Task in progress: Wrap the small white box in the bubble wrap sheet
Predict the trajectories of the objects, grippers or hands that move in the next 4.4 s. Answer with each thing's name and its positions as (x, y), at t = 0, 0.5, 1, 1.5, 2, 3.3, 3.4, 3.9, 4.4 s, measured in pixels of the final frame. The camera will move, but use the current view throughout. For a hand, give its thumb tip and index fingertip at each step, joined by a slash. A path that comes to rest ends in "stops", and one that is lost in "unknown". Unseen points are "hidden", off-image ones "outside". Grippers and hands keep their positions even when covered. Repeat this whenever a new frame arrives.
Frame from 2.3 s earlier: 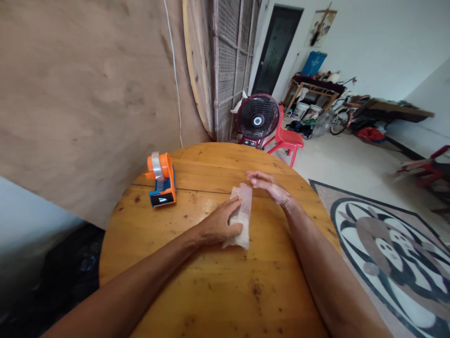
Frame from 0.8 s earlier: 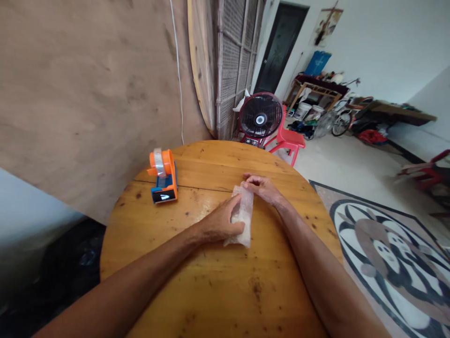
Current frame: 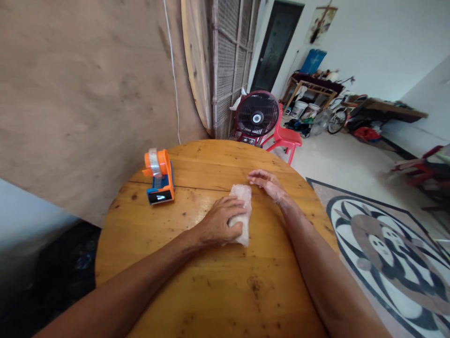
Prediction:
small white box: (239, 222) (240, 222) (240, 222) (241, 222) (241, 223) (239, 223) (240, 224) (241, 227) (243, 232)
left hand: (238, 225)/(248, 211) (238, 225)/(249, 212) (238, 225)/(250, 213) (238, 225)/(250, 212) (237, 226)/(249, 213) (238, 225)/(248, 212) (238, 224)/(246, 212) (243, 225)/(241, 231) (244, 240)/(245, 232)
right hand: (250, 178)/(249, 176) (243, 180)/(245, 177) (246, 177)/(246, 174) (246, 176)/(245, 173) (256, 168)/(254, 167) (241, 192)/(245, 197) (243, 191)/(246, 195) (245, 191)/(246, 196) (245, 196)/(246, 198)

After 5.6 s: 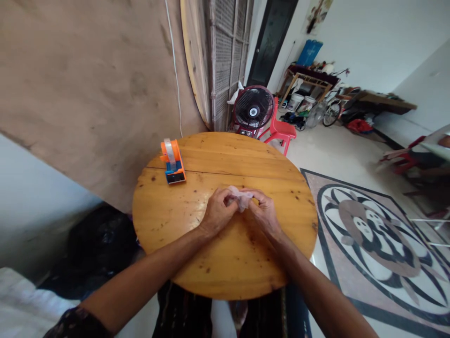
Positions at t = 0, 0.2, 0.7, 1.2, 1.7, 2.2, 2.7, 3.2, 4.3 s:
small white box: (241, 200) (241, 201) (236, 203) (234, 204) (235, 204) (235, 203) (230, 197) (231, 197) (237, 202)
translucent bubble wrap sheet: (242, 198) (241, 199) (236, 203) (234, 204) (235, 204) (234, 199) (230, 195) (232, 195) (236, 200)
left hand: (236, 201)/(236, 202) (235, 201)/(235, 199) (234, 204)/(237, 193) (227, 211)/(238, 192) (231, 205)/(241, 194) (232, 202)/(234, 200) (233, 199)/(232, 193) (235, 193)/(235, 191) (240, 202)/(241, 196)
right hand: (245, 199)/(241, 196) (246, 202)/(241, 200) (245, 209)/(238, 206) (244, 213)/(234, 206) (246, 210)/(236, 203) (236, 214)/(234, 194) (231, 202)/(228, 190) (233, 198)/(232, 191) (244, 187)/(242, 187)

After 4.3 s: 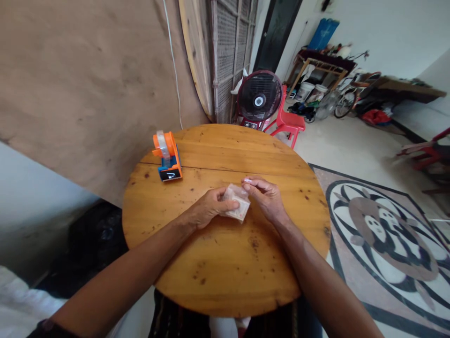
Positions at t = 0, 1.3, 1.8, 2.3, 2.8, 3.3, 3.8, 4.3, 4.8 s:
small white box: (237, 205) (235, 206) (235, 205) (235, 206) (232, 203) (235, 199) (236, 195) (242, 199) (237, 200)
left hand: (241, 204)/(242, 197) (239, 197)/(240, 198) (238, 194)/(241, 194) (236, 191)/(243, 194) (235, 190)/(240, 191) (233, 187)/(238, 187) (231, 184)/(239, 186) (233, 210)/(231, 178) (234, 210)/(238, 182)
right hand: (246, 187)/(244, 186) (243, 199)/(235, 196) (243, 200)/(234, 195) (243, 201)/(234, 198) (242, 204)/(232, 201) (248, 204)/(247, 180) (235, 208)/(242, 177) (240, 210)/(242, 180) (238, 211)/(239, 182)

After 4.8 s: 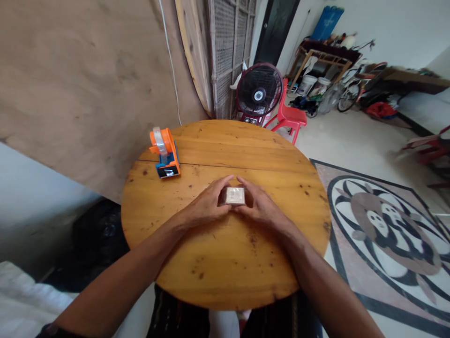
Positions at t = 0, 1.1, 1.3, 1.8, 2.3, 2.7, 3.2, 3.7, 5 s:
left hand: (232, 206)/(236, 178) (228, 211)/(233, 177) (230, 216)/(232, 177) (231, 213)/(233, 178) (229, 211)/(236, 179) (231, 213)/(235, 178) (231, 210)/(233, 178) (234, 208)/(235, 179) (225, 203)/(229, 178)
right hand: (236, 207)/(237, 178) (239, 210)/(237, 179) (241, 207)/(241, 180) (239, 200)/(239, 189) (241, 194)/(239, 194) (244, 191)/(243, 193) (240, 195)/(238, 194) (240, 192)/(238, 194) (241, 211)/(238, 180)

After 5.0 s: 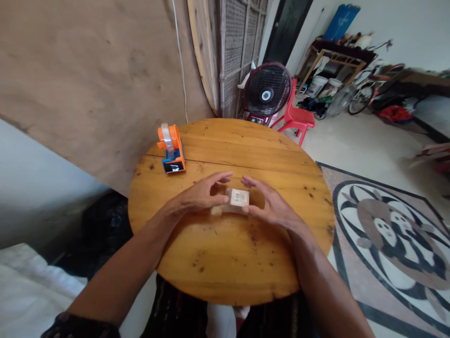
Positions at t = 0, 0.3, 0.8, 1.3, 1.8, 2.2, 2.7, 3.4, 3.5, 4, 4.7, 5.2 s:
small white box: (240, 198) (239, 199) (239, 193) (240, 193) (240, 193) (240, 193) (237, 192) (239, 197) (240, 197) (240, 205) (234, 218) (238, 209)
left hand: (228, 200)/(233, 176) (226, 200)/(229, 183) (231, 202)/(232, 181) (226, 198)/(231, 201) (224, 203)/(228, 197) (224, 197)/(228, 180) (235, 206)/(236, 182) (237, 206)/(238, 172) (237, 207)/(240, 172) (242, 213)/(240, 173) (242, 204)/(244, 182) (233, 190)/(237, 184)
right hand: (243, 209)/(242, 179) (244, 209)/(241, 185) (243, 209)/(244, 177) (247, 204)/(241, 197) (247, 208)/(245, 186) (250, 195)/(249, 182) (243, 191)/(241, 186) (247, 186)/(245, 188) (252, 183)/(249, 185) (265, 179)/(262, 182) (259, 154)/(257, 161) (257, 156)/(256, 159)

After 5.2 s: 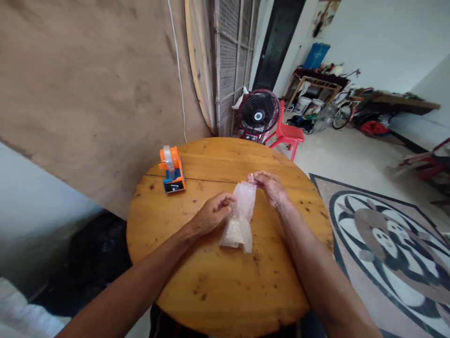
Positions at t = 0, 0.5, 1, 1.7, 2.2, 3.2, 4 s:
translucent bubble wrap sheet: (240, 216) (242, 217) (240, 217) (244, 208) (244, 208) (242, 207) (238, 201)
left hand: (234, 208)/(237, 201) (235, 210)/(242, 199) (238, 212)/(241, 194) (234, 202)/(232, 187) (236, 204)/(233, 187) (233, 199)/(225, 204) (209, 188)/(206, 194)
right hand: (254, 174)/(254, 177) (260, 172)/(260, 176) (247, 191)/(249, 194) (262, 188)/(263, 192) (252, 192)/(255, 195) (252, 186)/(251, 189) (256, 181)/(253, 187)

